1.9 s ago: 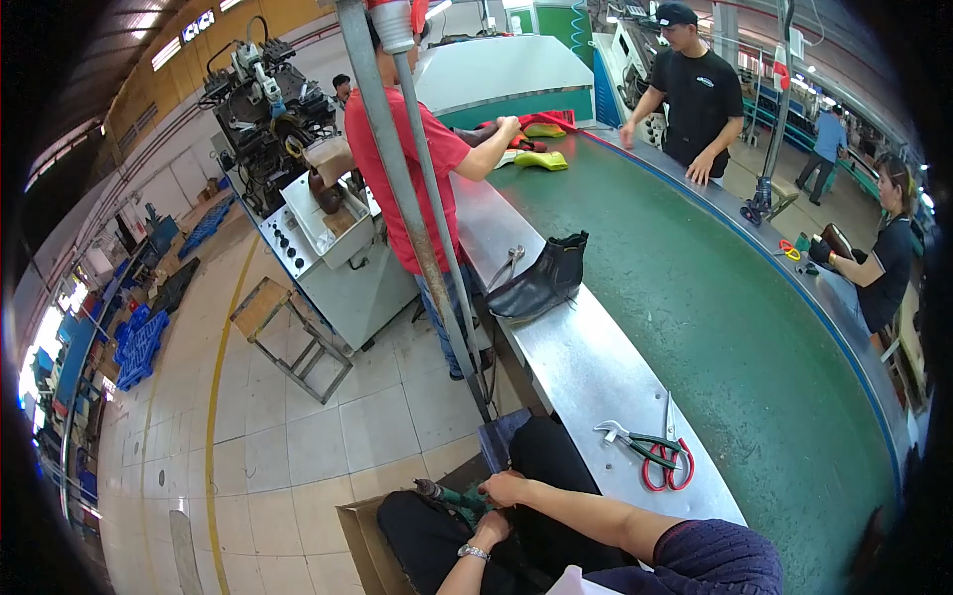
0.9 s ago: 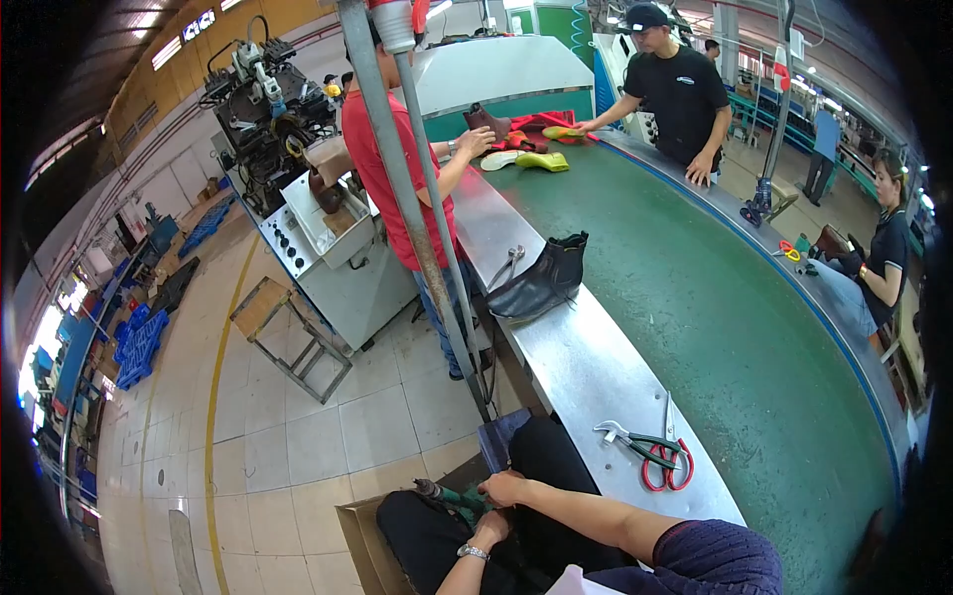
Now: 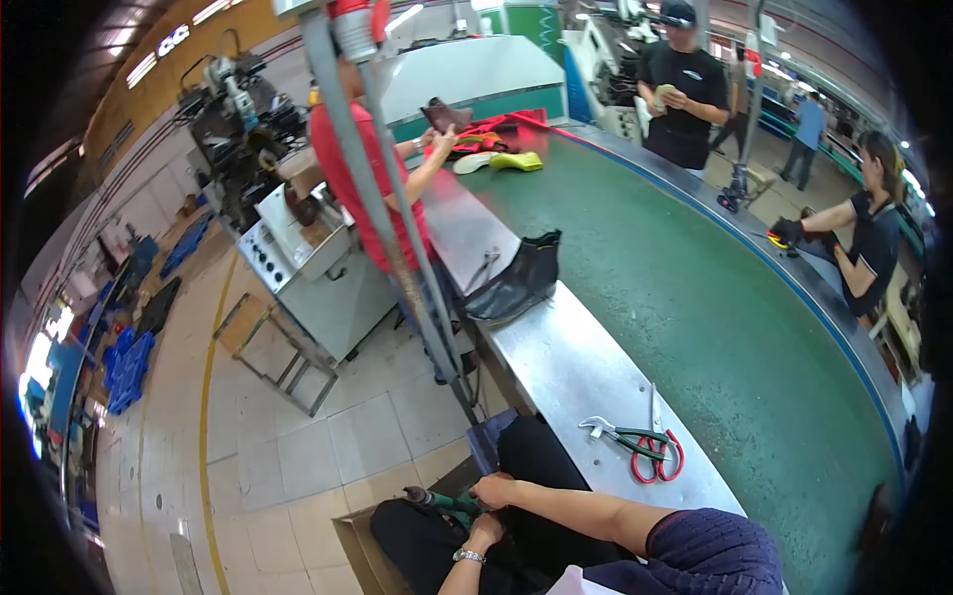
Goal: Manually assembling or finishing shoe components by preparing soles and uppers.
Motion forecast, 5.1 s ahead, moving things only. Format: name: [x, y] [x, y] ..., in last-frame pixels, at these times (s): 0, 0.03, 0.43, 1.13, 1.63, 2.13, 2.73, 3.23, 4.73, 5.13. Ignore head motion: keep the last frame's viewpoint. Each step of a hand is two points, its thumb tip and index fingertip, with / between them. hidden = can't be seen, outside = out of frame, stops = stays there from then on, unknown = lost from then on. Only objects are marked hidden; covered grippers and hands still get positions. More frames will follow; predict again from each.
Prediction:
left hand: [501, 522]/[500, 519] [501, 521]/[500, 518] [496, 527]/[493, 520] [490, 517]/[488, 510] stops
right hand: [480, 506]/[472, 497] [481, 505]/[474, 497] [475, 505]/[471, 499] [475, 506]/[472, 501] [476, 504]/[471, 500] [480, 507]/[479, 502] [469, 504]/[467, 501] [459, 510]/[465, 504] [462, 504]/[462, 499] [465, 504]/[463, 499]

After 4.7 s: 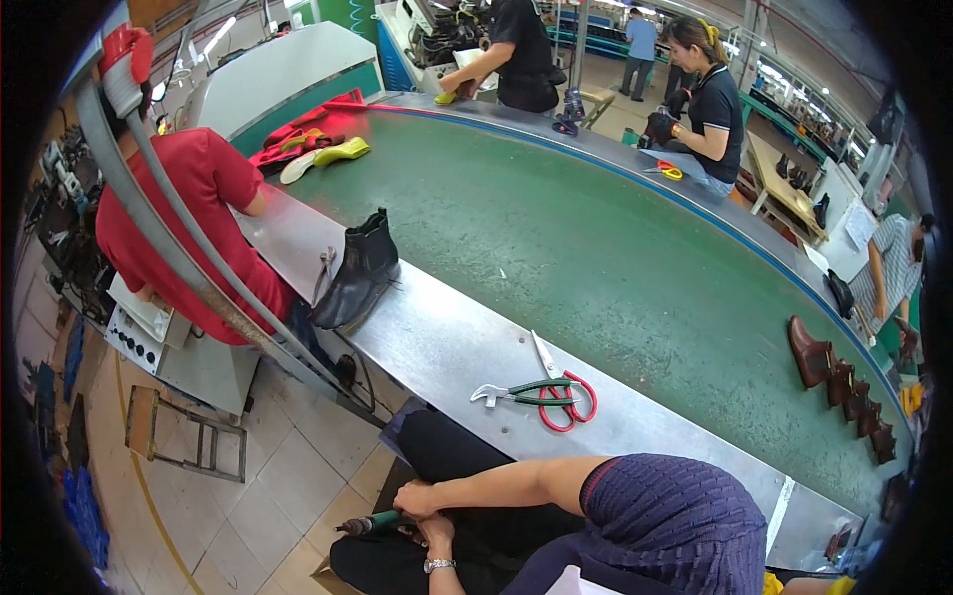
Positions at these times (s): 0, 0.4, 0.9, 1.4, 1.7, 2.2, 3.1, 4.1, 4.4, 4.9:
left hand: [438, 513]/[430, 500] [442, 513]/[433, 506] [443, 512]/[436, 504] [444, 510]/[438, 503] [447, 512]/[441, 505] [451, 515]/[444, 510] [455, 517]/[450, 515] stops

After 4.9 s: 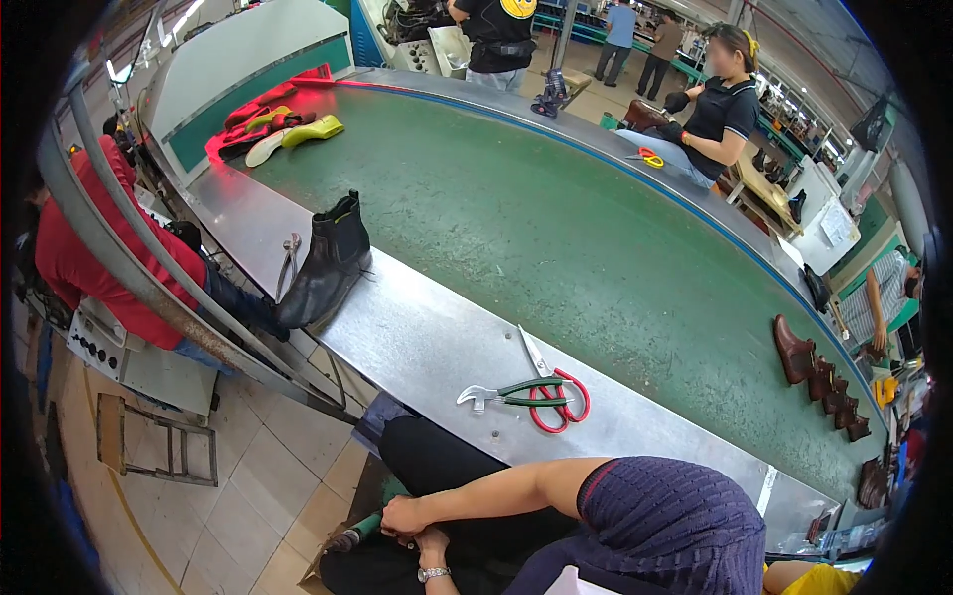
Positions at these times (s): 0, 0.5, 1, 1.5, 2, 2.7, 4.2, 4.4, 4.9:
right hand: [400, 534]/[398, 527] [405, 521]/[404, 516] [410, 520]/[405, 513] [399, 518]/[397, 516] [390, 523]/[386, 520] [385, 524]/[379, 520] [383, 523]/[378, 519] stops

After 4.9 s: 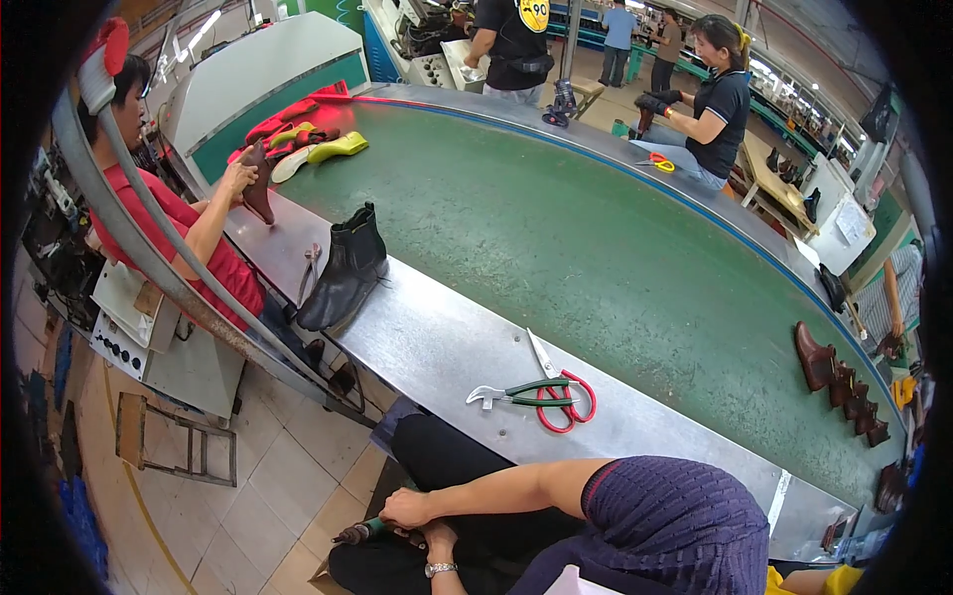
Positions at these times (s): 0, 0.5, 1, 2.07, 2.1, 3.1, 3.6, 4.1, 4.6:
left hand: [446, 523]/[442, 515] [446, 523]/[443, 515] [447, 522]/[444, 514] [447, 518]/[444, 510] [447, 518]/[444, 509] [448, 517]/[441, 502] [449, 516]/[443, 502] [448, 517]/[444, 505] [442, 512]/[433, 496]
right hand: [393, 524]/[388, 519] [393, 524]/[388, 519] [394, 522]/[390, 518] [393, 519]/[388, 515] [392, 519]/[388, 515] [409, 521]/[404, 517] [414, 520]/[406, 516] [413, 519]/[406, 516] [380, 533]/[378, 532]

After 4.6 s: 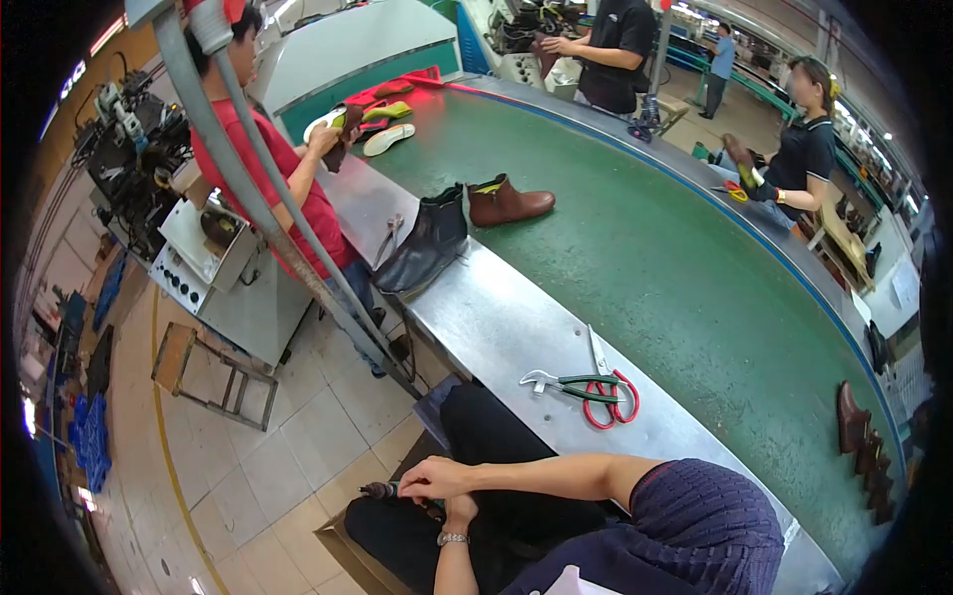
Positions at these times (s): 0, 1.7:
left hand: [470, 491]/[465, 474] [425, 552]/[412, 536]
right hand: [411, 496]/[408, 495] [520, 207]/[522, 192]

